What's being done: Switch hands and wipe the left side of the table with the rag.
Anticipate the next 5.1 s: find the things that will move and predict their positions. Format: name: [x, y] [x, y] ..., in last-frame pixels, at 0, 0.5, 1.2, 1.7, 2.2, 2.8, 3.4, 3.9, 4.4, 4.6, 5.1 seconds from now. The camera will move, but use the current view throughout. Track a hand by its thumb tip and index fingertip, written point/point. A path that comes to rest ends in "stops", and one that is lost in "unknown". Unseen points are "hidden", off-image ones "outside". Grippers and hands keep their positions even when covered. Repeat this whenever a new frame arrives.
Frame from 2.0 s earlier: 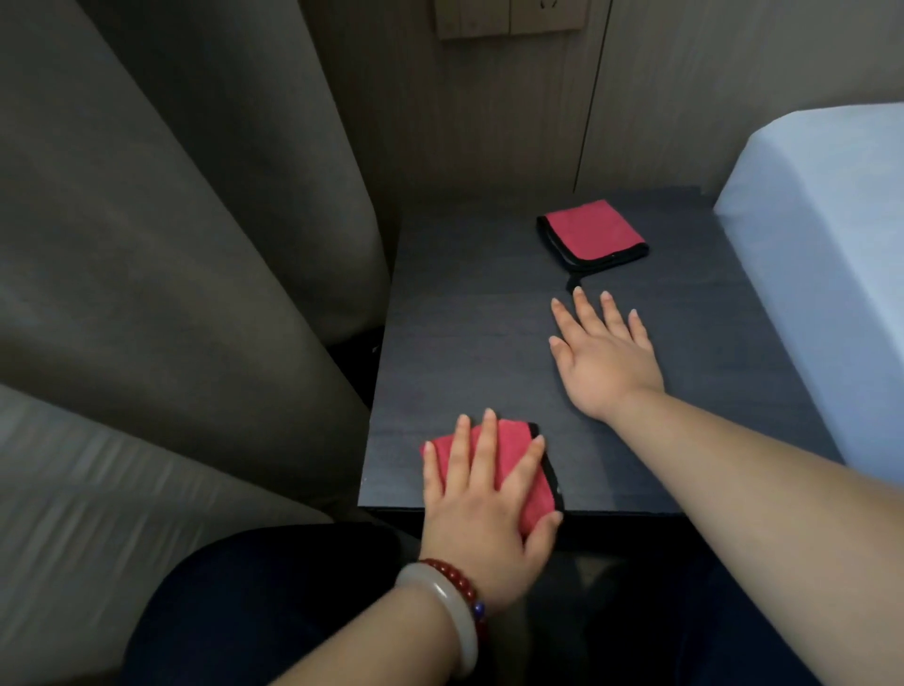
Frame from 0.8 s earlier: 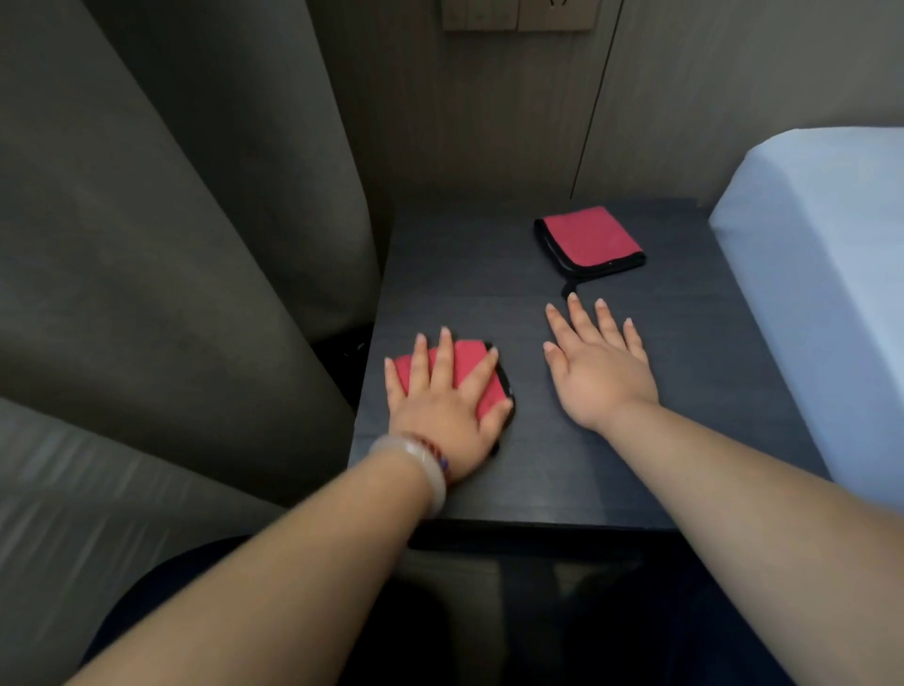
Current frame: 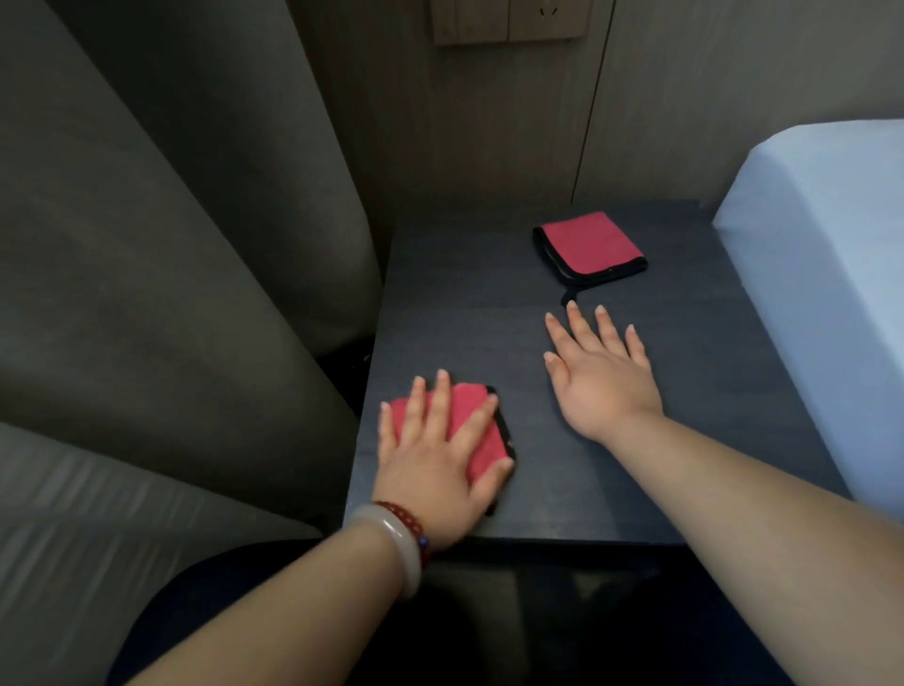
pink rag with black trim: [451, 434] [435, 412] [451, 415] [454, 395] [444, 339] [461, 247] stops
pink rag with black trim: [589, 248] [589, 248] [589, 248] [589, 248] [589, 248] [589, 248] [589, 248] [584, 248] [562, 245] [566, 243] [656, 237]
left hand: [505, 453]/[488, 384] [493, 426]/[476, 365] [505, 428]/[491, 371] [513, 408]/[491, 353] [495, 350]/[478, 304] [500, 262]/[494, 225] [538, 298]/[527, 261] [534, 294]/[526, 259] stops
right hand: [553, 348]/[554, 310] [552, 347]/[551, 308] [553, 348]/[552, 310] [553, 348]/[552, 308] [551, 347]/[551, 307] [552, 344]/[551, 302] [548, 349]/[560, 295] [549, 260]/[560, 230] [529, 245]/[534, 229] [541, 240]/[541, 216] [632, 234]/[643, 209]

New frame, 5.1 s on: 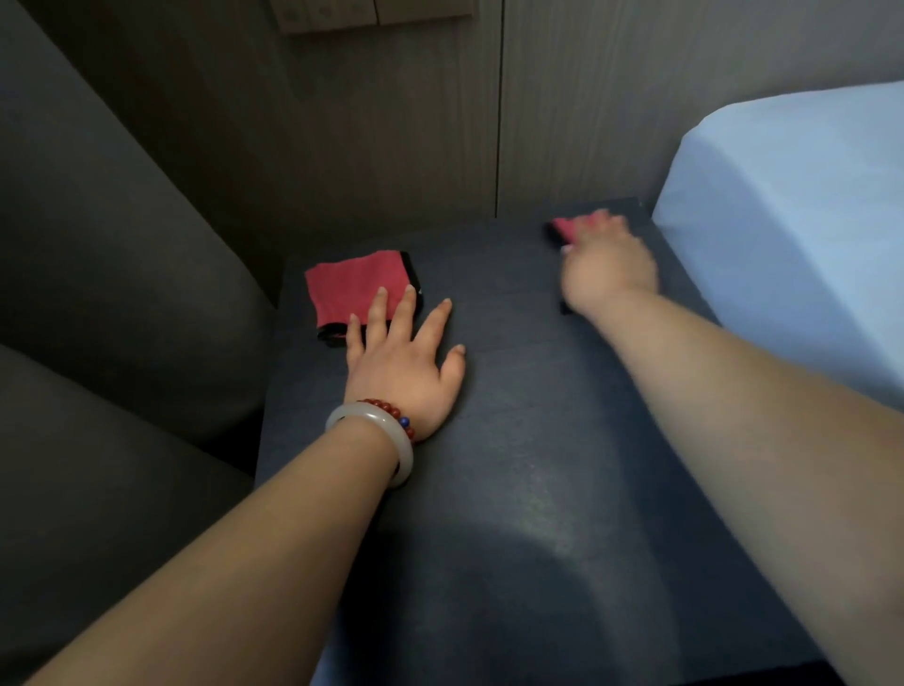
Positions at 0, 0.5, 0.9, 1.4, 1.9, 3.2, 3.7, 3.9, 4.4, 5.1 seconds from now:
pink rag with black trim: [596, 248] [620, 286] [662, 329] [628, 405] [608, 460] [677, 413] [670, 456] [615, 505] [628, 533] [701, 549]
left hand: [458, 342]/[447, 295] [454, 340]/[443, 294] [444, 338]/[443, 294] [453, 394]/[443, 339] [431, 446]/[424, 384] [432, 436]/[427, 376] [445, 458]/[426, 396] [456, 474]/[430, 407] stops
right hand: [569, 248]/[576, 217] [600, 283]/[616, 240] [635, 320]/[651, 278] [586, 408]/[600, 351] [575, 466]/[576, 402] [648, 404]/[657, 350] [634, 451]/[644, 388] [587, 504]/[580, 432] [597, 538]/[595, 462] [657, 539]/[673, 465]

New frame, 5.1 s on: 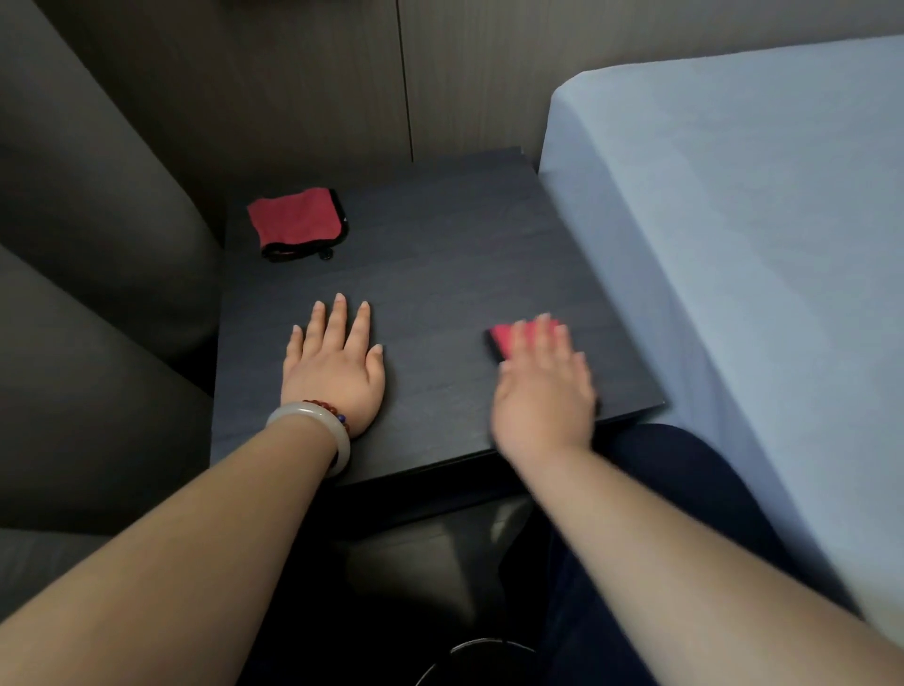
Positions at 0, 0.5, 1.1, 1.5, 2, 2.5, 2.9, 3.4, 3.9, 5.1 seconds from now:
pink rag with black trim: [540, 368] [478, 379] [421, 397] [405, 390] [413, 342] [418, 327] [397, 329] [428, 287] [454, 264] [391, 256]
left hand: [373, 340]/[360, 297] [370, 339]/[362, 296] [334, 328]/[335, 287] [327, 323]/[318, 281] [319, 301]/[309, 254] [320, 269]/[312, 231] [319, 268]/[313, 230] [318, 267]/[313, 231] [318, 267]/[314, 229] [319, 225]/[293, 195]
right hand: [511, 363]/[524, 318] [453, 383]/[461, 337] [396, 410]/[393, 368] [376, 406]/[374, 362] [391, 350]/[390, 308] [395, 329]/[397, 290] [372, 334]/[370, 295] [407, 288]/[410, 250] [428, 259]/[433, 227] [357, 264]/[351, 226]

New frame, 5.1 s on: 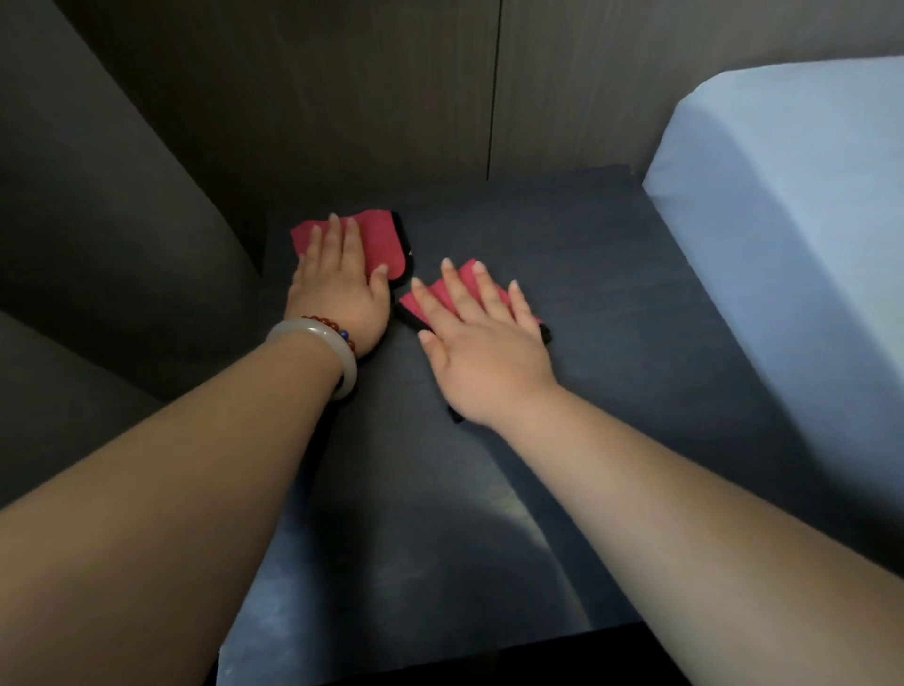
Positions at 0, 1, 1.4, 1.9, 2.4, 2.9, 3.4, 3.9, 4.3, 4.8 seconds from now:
pink rag with black trim: [472, 311] [470, 288] [455, 234] [498, 230] [528, 298] [547, 346] [564, 406] [556, 439] [447, 529] [375, 561]
left hand: [378, 261]/[348, 220] [372, 263]/[337, 228] [371, 264]/[339, 229] [372, 262]/[341, 227] [364, 306]/[349, 255] [349, 380]/[351, 328] [348, 391]/[349, 338] [341, 403]/[353, 348] [342, 398]/[354, 344] [349, 377]/[372, 328]
right hand: [428, 321]/[422, 269] [433, 286]/[440, 241] [423, 228]/[431, 192] [463, 223]/[471, 187] [491, 298]/[494, 253] [508, 352]/[515, 300] [523, 422]/[527, 361] [517, 460]/[518, 394] [406, 586]/[395, 502] [315, 639]/[306, 550]

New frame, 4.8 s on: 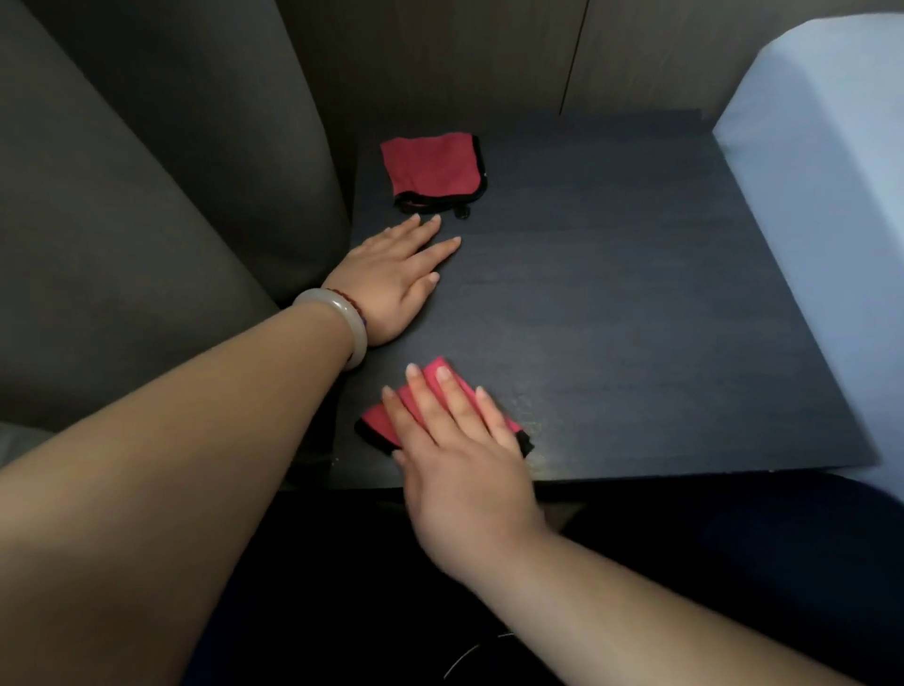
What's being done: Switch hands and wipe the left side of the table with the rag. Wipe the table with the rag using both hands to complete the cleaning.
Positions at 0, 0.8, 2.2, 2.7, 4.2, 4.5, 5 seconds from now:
pink rag with black trim: [434, 170] [434, 170] [546, 182] [560, 182] stops
pink rag with black trim: [444, 423] [448, 416] [439, 379] [438, 373] [407, 281] [442, 337] [444, 350]
left hand: [433, 272]/[452, 235] [434, 271]/[445, 234] [500, 341]/[476, 277] [496, 331]/[473, 273] [462, 280]/[418, 231] [506, 336]/[459, 272] [507, 353]/[469, 284]
right hand: [404, 458]/[395, 399] [525, 302]/[533, 254] [601, 211]/[585, 194] [514, 239]/[542, 193] [528, 264]/[551, 214] stops

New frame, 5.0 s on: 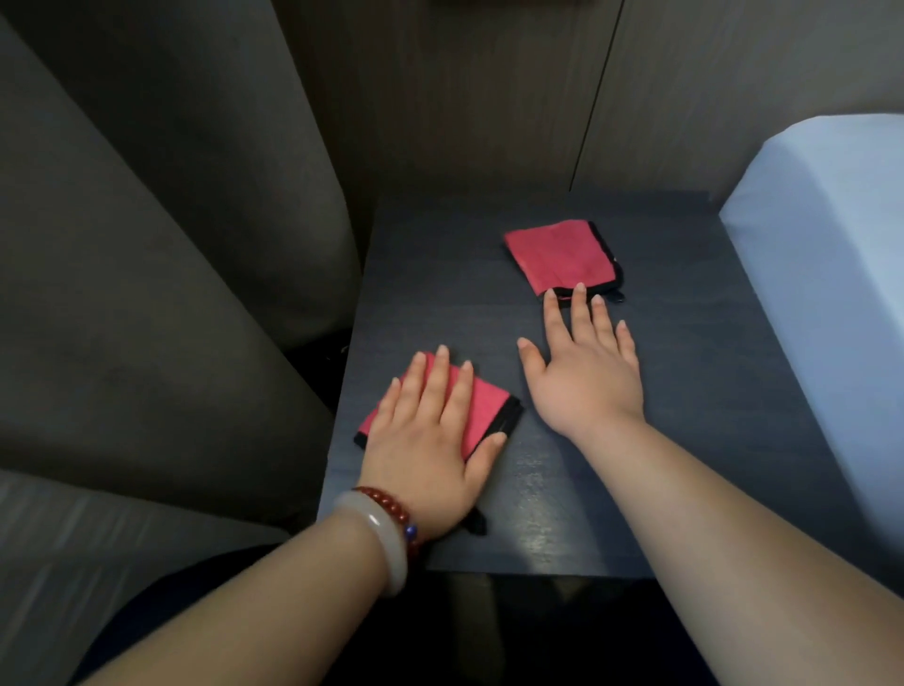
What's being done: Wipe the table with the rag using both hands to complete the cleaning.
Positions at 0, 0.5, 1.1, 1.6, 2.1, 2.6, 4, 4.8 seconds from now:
pink rag with black trim: [439, 417] [442, 362] [431, 350] [449, 341] [451, 327] [447, 312] [417, 235] [430, 239]
left hand: [499, 430]/[466, 356] [497, 363]/[457, 307] [484, 351]/[449, 296] [502, 351]/[492, 298] [505, 332]/[490, 282] [500, 318]/[485, 269] [465, 232]/[446, 199] [475, 236]/[457, 201]
right hand: [527, 336]/[553, 287] [525, 335]/[553, 286] [527, 337]/[555, 285] [526, 337]/[554, 286] [527, 334]/[553, 285] [529, 332]/[553, 283] [524, 321]/[544, 272] [522, 316]/[543, 267]

